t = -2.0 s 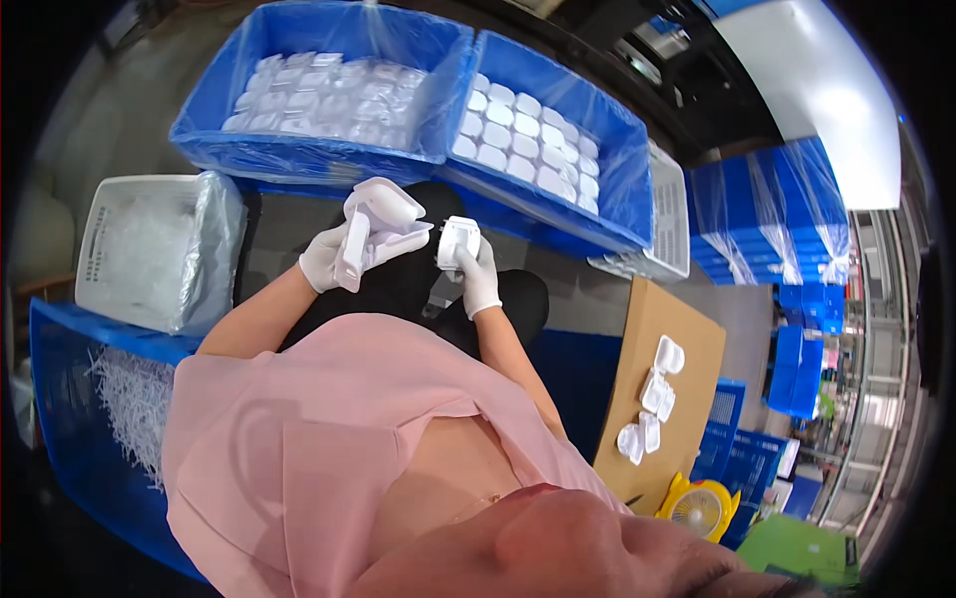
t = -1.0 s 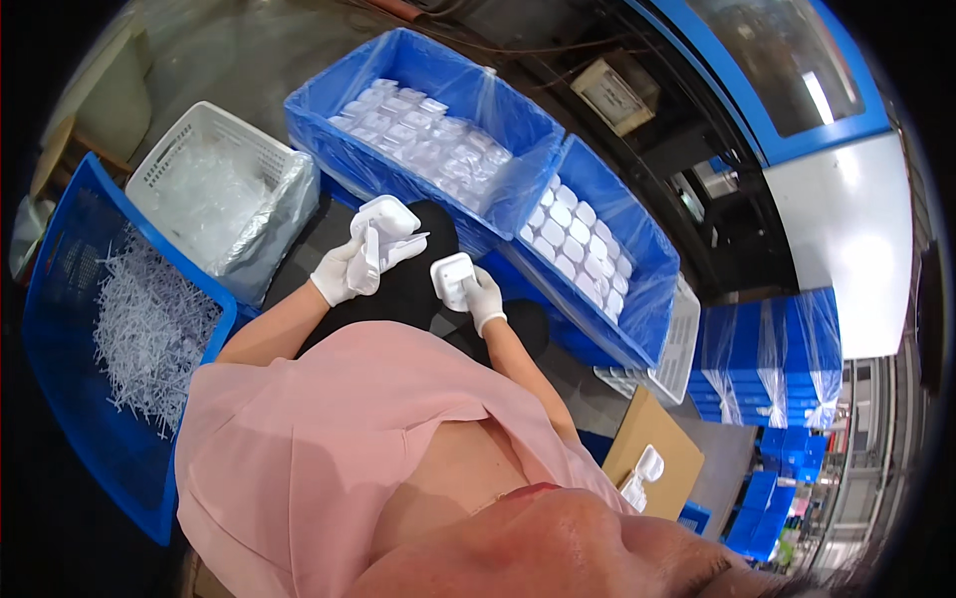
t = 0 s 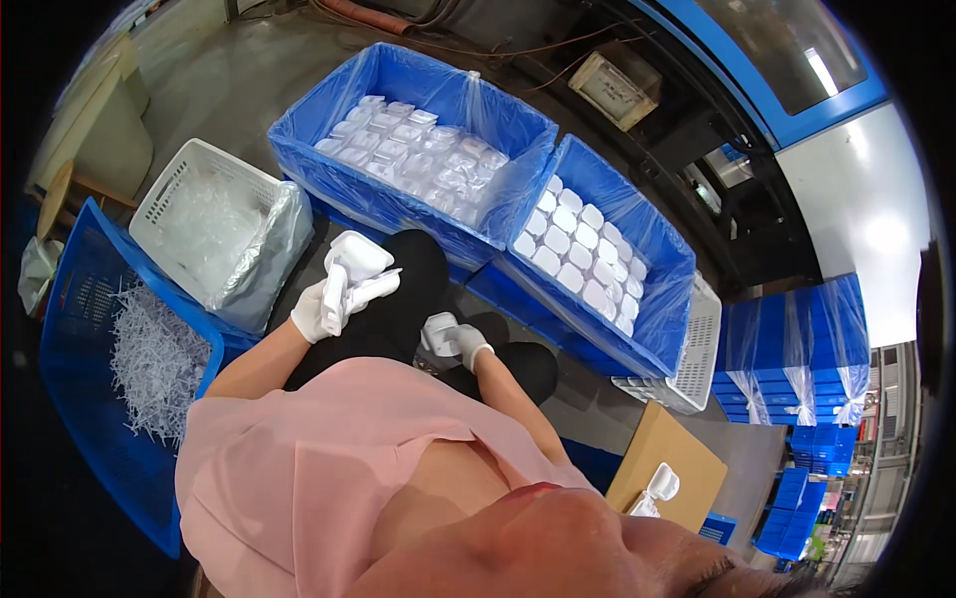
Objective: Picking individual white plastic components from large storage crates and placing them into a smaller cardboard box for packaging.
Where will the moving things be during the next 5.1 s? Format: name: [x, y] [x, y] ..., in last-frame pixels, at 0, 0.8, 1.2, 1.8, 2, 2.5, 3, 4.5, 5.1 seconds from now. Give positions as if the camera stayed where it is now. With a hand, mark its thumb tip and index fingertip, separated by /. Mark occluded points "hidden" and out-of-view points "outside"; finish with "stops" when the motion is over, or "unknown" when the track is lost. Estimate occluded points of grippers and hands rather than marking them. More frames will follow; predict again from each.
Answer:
white plastic component: [439, 335] [416, 371] [413, 365] [449, 328] [484, 288] [444, 171] [412, 189] [405, 184] [405, 184]
bunch of white plastic components: [354, 275] [332, 310] [321, 311] [385, 282] [473, 232] [481, 206] [462, 186] stops
white plastic component: hidden hidden hidden hidden hidden [477, 169] [455, 150] stops
left hand: [335, 273]/[358, 273] [343, 299]/[355, 301] [309, 314]/[326, 312] [353, 268]/[384, 267] [445, 221]/[469, 221] [472, 193]/[484, 187] [447, 175]/[457, 173] [445, 173]/[451, 170] [443, 172]/[448, 167]
right hand: [447, 333]/[441, 334] [411, 372]/[413, 378] [414, 368]/[415, 371] [458, 335]/[456, 319] [504, 310]/[505, 286] [477, 193]/[473, 193] [415, 192]/[422, 196] [429, 203]/[427, 210] [490, 155]/[472, 162]

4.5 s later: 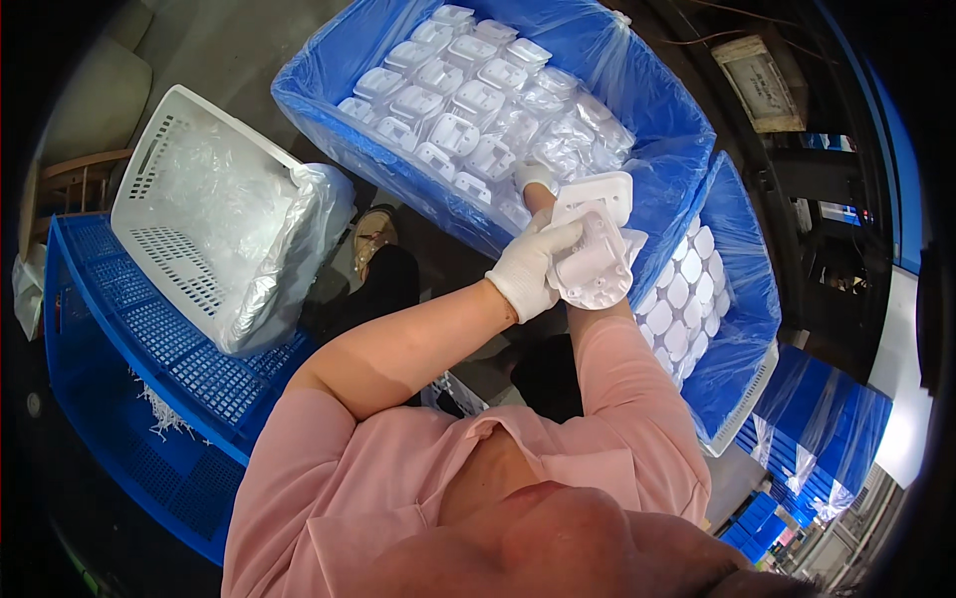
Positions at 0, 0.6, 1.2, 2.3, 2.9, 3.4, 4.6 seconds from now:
bunch of white plastic components: [592, 245] [590, 237] [596, 260] [517, 216] [574, 210] [611, 232] [554, 217]
white plastic component: [596, 197] [591, 184] [607, 189] [518, 127] [513, 121] stops
white plastic component: hidden hidden hidden hidden [573, 178] [622, 172] [555, 91]
left hand: [575, 226]/[579, 207] [570, 215]/[573, 195] [589, 229]/[593, 211] [497, 194]/[492, 187] [571, 208]/[569, 194] [615, 232]/[617, 216] [541, 199]/[536, 193]
right hand: [512, 164]/[508, 172] [639, 193]/[607, 186] [613, 221]/[614, 199] [521, 114]/[525, 108] [576, 147]/[550, 152] [644, 172]/[632, 153] [551, 115]/[561, 109]

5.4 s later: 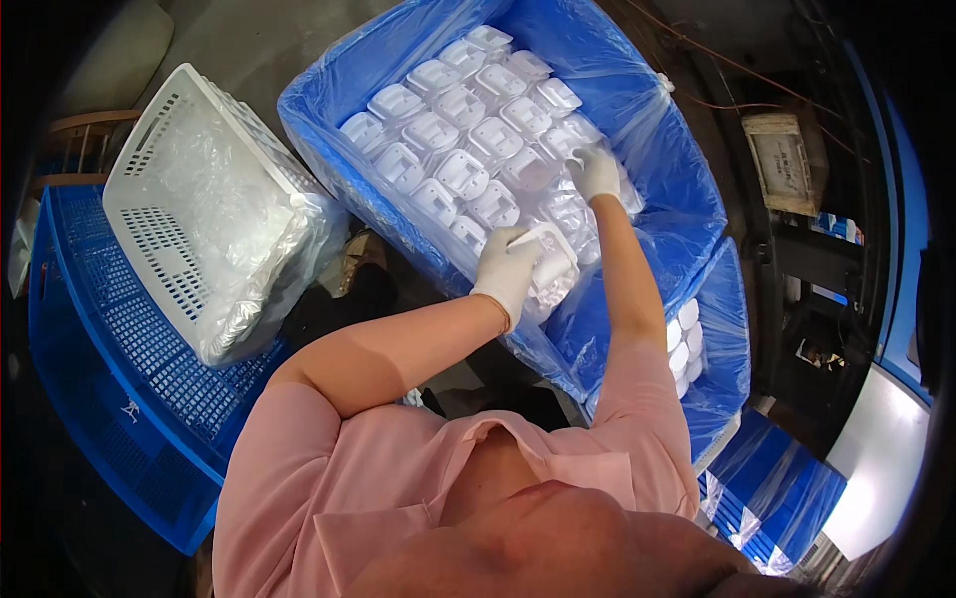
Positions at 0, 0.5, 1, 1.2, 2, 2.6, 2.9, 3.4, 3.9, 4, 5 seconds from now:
bunch of white plastic components: [545, 266] [564, 278] [575, 263] [580, 284] [581, 119] [593, 118] [584, 117] stops
left hand: [535, 245]/[529, 233] [542, 243]/[546, 229] [560, 263]/[576, 242] [567, 267]/[586, 244] [509, 346]/[516, 341] [510, 347]/[516, 342] [507, 351]/[514, 343] [510, 346]/[512, 339] [510, 348]/[513, 338] [511, 348]/[514, 339] [517, 336]/[519, 323]
right hand: [573, 164]/[578, 158] [601, 249]/[578, 249] [614, 241]/[579, 258] [597, 249]/[574, 258] [589, 125]/[597, 144] [597, 132]/[602, 143] [599, 137]/[613, 149] [561, 157]/[565, 163] [564, 154]/[569, 161] [566, 154]/[571, 162] [540, 363]/[553, 347]

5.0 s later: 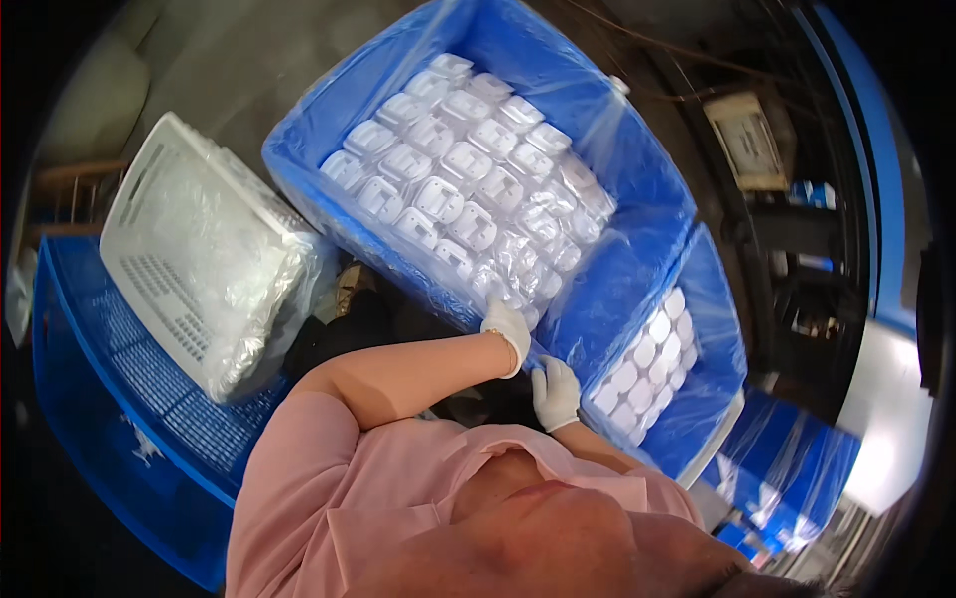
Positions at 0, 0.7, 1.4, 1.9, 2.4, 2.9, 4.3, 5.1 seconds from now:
bunch of white plastic components: hidden hidden outside [581, 597] [577, 552] [570, 546] [562, 548] [555, 502]
pair of white plastic components: hidden hidden [593, 597] [593, 597] [593, 597] [588, 580] [528, 567] [515, 547]
left hand: [510, 344]/[510, 333] [505, 318]/[511, 312] [518, 323]/[546, 291] [590, 539]/[608, 510] [565, 563]/[568, 545] [551, 557]/[566, 542] [570, 559]/[569, 533] [539, 514]/[561, 492]
right hand: [534, 368]/[545, 351] [525, 353]/[538, 342] outside outside [580, 562]/[596, 549] [592, 586]/[585, 588] [558, 552]/[561, 547] [519, 551]/[529, 541]

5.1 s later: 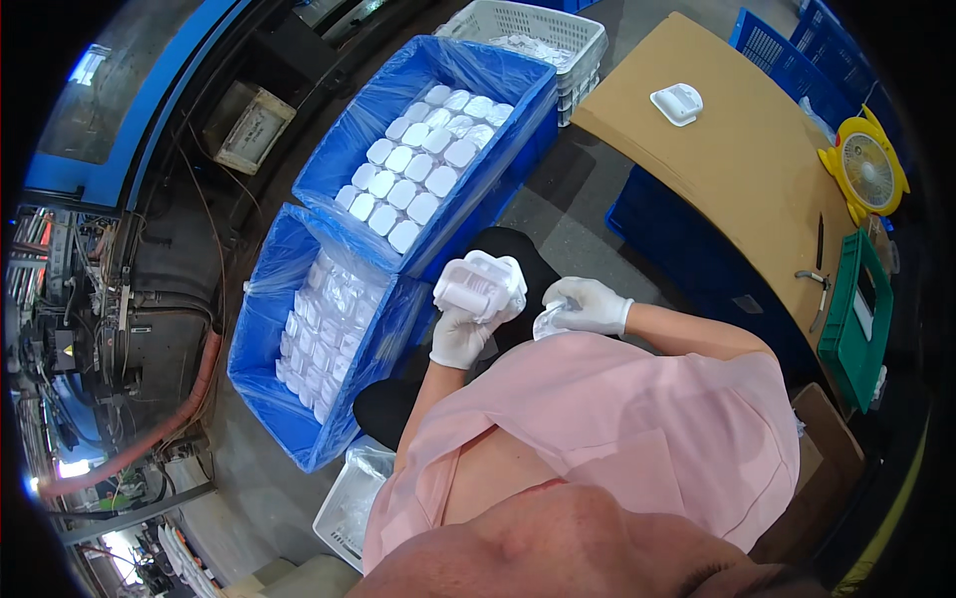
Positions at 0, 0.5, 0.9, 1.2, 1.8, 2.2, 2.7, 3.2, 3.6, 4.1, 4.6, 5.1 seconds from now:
bunch of white plastic components: [478, 287] [467, 278] [474, 291] [461, 294] [384, 364] [302, 371] [293, 358] [294, 364] [298, 357] [295, 349] [291, 344] [287, 371]
pair of white plastic components: [553, 318] [493, 332] [496, 332] [480, 323] [402, 366] [313, 366] [298, 349] [300, 354] [302, 348] [302, 338] [292, 377] [330, 307]
white plastic component: [677, 103] [677, 103] [677, 103] [665, 103] [687, 104] [617, 47] [367, 285] [424, 294] [426, 292] hidden hidden hidden
left hand: [475, 313]/[479, 275] [478, 308]/[486, 291] [472, 292]/[486, 277] [448, 290]/[464, 270] [372, 377]/[371, 360] [296, 380]/[289, 365] [294, 374]/[287, 361] [300, 380]/[293, 371] [302, 374]/[295, 364] [301, 364]/[297, 356] [308, 339]/[306, 336] [299, 370]/[299, 369]
right hand: [553, 316]/[548, 300] [488, 312]/[480, 305] [514, 267]/[513, 257] [652, 97]/[674, 80] [676, 91]/[703, 97] [620, 64]/[592, 61] [364, 283]/[364, 279] [406, 311]/[412, 307] [416, 312]/[422, 306] [309, 317]/[314, 319] [309, 370]/[296, 367] [351, 304]/[343, 301]

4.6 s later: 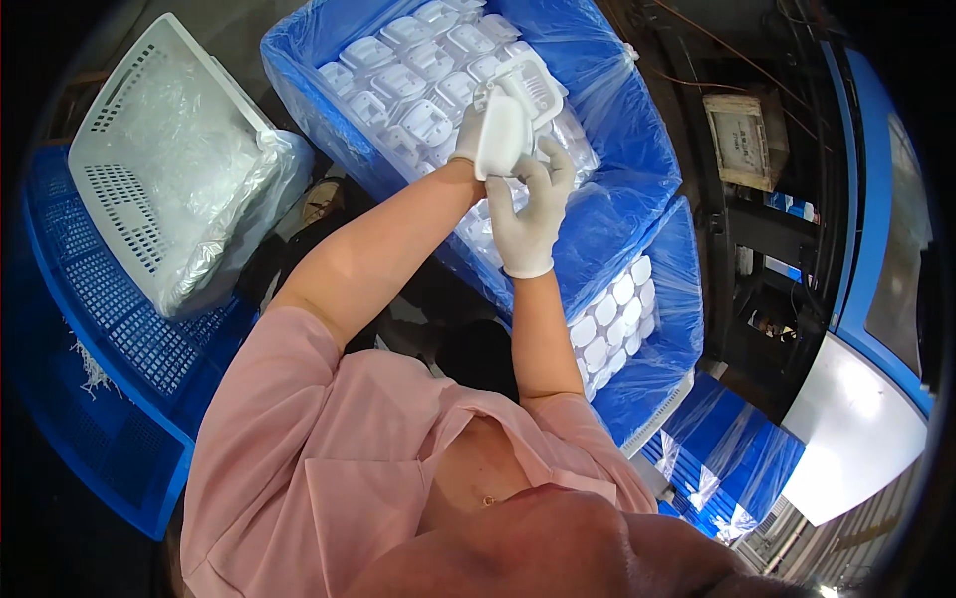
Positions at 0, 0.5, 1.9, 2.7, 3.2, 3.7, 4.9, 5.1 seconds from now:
bunch of white plastic components: [526, 90] [494, 77] [552, 117] [508, 115] [494, 122] [501, 150] [498, 167] [506, 172]
pair of white plastic components: [502, 135] [539, 173] hidden hidden hidden hidden hidden hidden
white plastic component: hidden hidden [576, 156] [541, 168] [550, 167] [554, 145] [555, 137] [555, 137]
left hand: [519, 126]/[523, 120] [486, 105]/[486, 98] [548, 161]/[560, 109] [508, 119]/[491, 90] [503, 119]/[474, 96] [512, 147]/[492, 126] [508, 158]/[493, 140] [512, 160]/[497, 146]
right hand: [497, 179]/[517, 158] [526, 201]/[535, 194] [602, 152]/[574, 138] [543, 173]/[543, 160] [562, 164]/[564, 158] [560, 141]/[568, 142] [568, 140]/[576, 137] [596, 125]/[594, 116]

